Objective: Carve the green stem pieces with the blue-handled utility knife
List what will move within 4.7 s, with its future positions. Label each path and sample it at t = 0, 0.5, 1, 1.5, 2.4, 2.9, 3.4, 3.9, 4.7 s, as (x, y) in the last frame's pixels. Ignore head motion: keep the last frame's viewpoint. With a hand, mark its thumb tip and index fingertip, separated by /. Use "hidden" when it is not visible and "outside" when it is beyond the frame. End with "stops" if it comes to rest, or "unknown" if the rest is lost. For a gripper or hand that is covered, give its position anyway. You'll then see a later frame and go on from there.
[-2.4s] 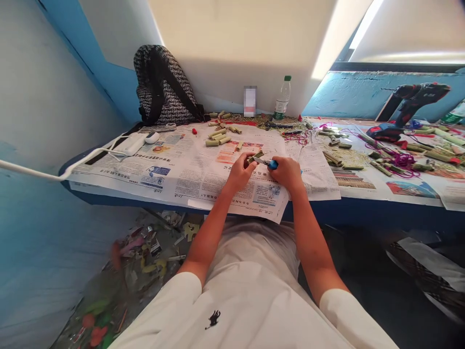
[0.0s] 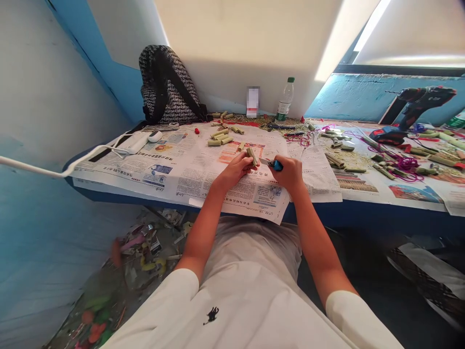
green stem piece: (252, 156) (258, 160) (259, 166) (261, 160) (263, 155) (260, 157) stops
left hand: (253, 158)/(255, 159) (256, 156)/(257, 167) (263, 169)/(262, 173) (260, 164)/(257, 170) (259, 161)/(260, 170) (256, 163)/(257, 170) (256, 157)/(253, 167) stops
right hand: (269, 165)/(273, 169) (269, 165)/(266, 153) (269, 162)/(266, 158) (268, 162)/(272, 166) (270, 159)/(272, 157) (269, 168)/(271, 169) (277, 166)/(275, 167) (273, 166)/(273, 167) (281, 166)/(277, 166)

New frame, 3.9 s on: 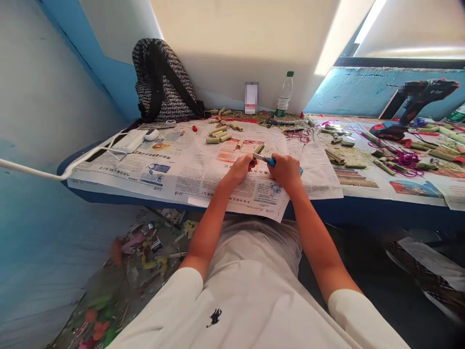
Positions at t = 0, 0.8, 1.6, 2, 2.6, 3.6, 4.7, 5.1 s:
blue-handled utility knife: (272, 162) (276, 159) (272, 161) (280, 157) (272, 166) (273, 161) (274, 159) (280, 156)
right hand: (273, 163)/(273, 165) (281, 163)/(277, 163) (271, 162)/(272, 164) (280, 159)/(281, 160) (267, 167)/(270, 170) (278, 163)/(275, 164) (277, 161)/(275, 163) (283, 159)/(282, 160)

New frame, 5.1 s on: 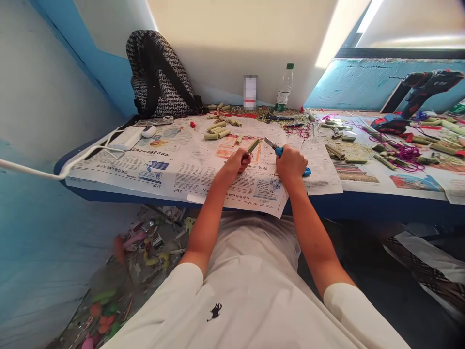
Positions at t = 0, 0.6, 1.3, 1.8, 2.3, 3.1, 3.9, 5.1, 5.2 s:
green stem piece: (252, 147) (259, 155) (259, 154) (257, 151) (253, 150) (254, 152) stops
blue-handled utility knife: (279, 151) (273, 158) (280, 152) (269, 159) (269, 162) (269, 164) (269, 158) stops
left hand: (248, 151)/(247, 158) (255, 157)/(254, 168) (259, 159)/(257, 162) (256, 160)/(251, 165) (250, 163)/(253, 160) (250, 166)/(251, 166) (255, 160)/(251, 168) stops
right hand: (282, 155)/(281, 156) (266, 157)/(265, 150) (267, 148)/(273, 154) (266, 160)/(268, 164) (266, 164)/(269, 168) (265, 166)/(269, 169) (267, 161)/(271, 166) stops

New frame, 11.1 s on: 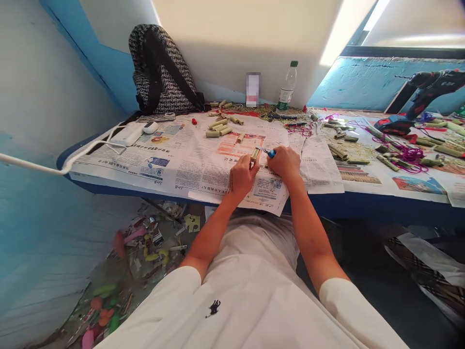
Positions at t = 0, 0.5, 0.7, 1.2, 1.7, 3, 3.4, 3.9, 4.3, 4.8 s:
green stem piece: (255, 155) (246, 144) (240, 138) (246, 133) (250, 136) (256, 145) stops
blue-handled utility knife: (271, 153) (277, 149) (282, 140) (317, 110) (299, 121) (269, 152) (268, 150) stops
left hand: (256, 160)/(254, 165) (246, 149)/(248, 151) (237, 138)/(244, 144) (239, 139)/(246, 139) (248, 140)/(255, 140) (253, 144)/(254, 156) stops
right hand: (271, 157)/(272, 159) (271, 150)/(276, 157) (270, 145)/(278, 150) (301, 98)/(303, 116) (283, 110)/(288, 126) (265, 153)/(268, 158) (267, 152)/(267, 157) (269, 152)/(269, 154) (271, 153)/(271, 153) (273, 151)/(272, 153)

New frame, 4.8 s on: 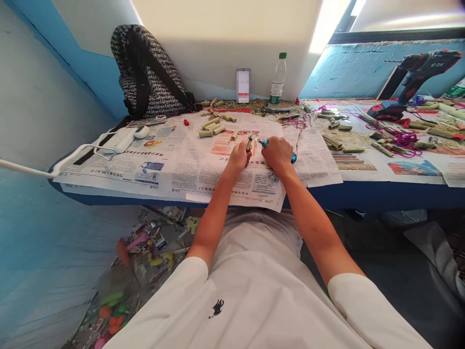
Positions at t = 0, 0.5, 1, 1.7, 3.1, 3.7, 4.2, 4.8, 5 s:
blue-handled utility knife: (265, 143) (271, 139) (263, 148) (262, 147) (262, 147) (263, 145) (263, 146) (263, 148) (262, 153)
left hand: (247, 139)/(247, 149) (243, 140)/(246, 151) (245, 142)/(247, 152) (243, 140)/(247, 149) (242, 140)/(246, 151) (244, 139)/(246, 151) (249, 145)/(254, 150) (250, 150)/(251, 152) (256, 148)/(252, 152)
right hand: (268, 146)/(267, 148) (274, 142)/(273, 146) (260, 150)/(262, 153) (264, 149)/(264, 150) (260, 150)/(261, 152) (263, 148)/(264, 151) (260, 149)/(262, 152) (260, 150)/(263, 153) (260, 153)/(263, 155)

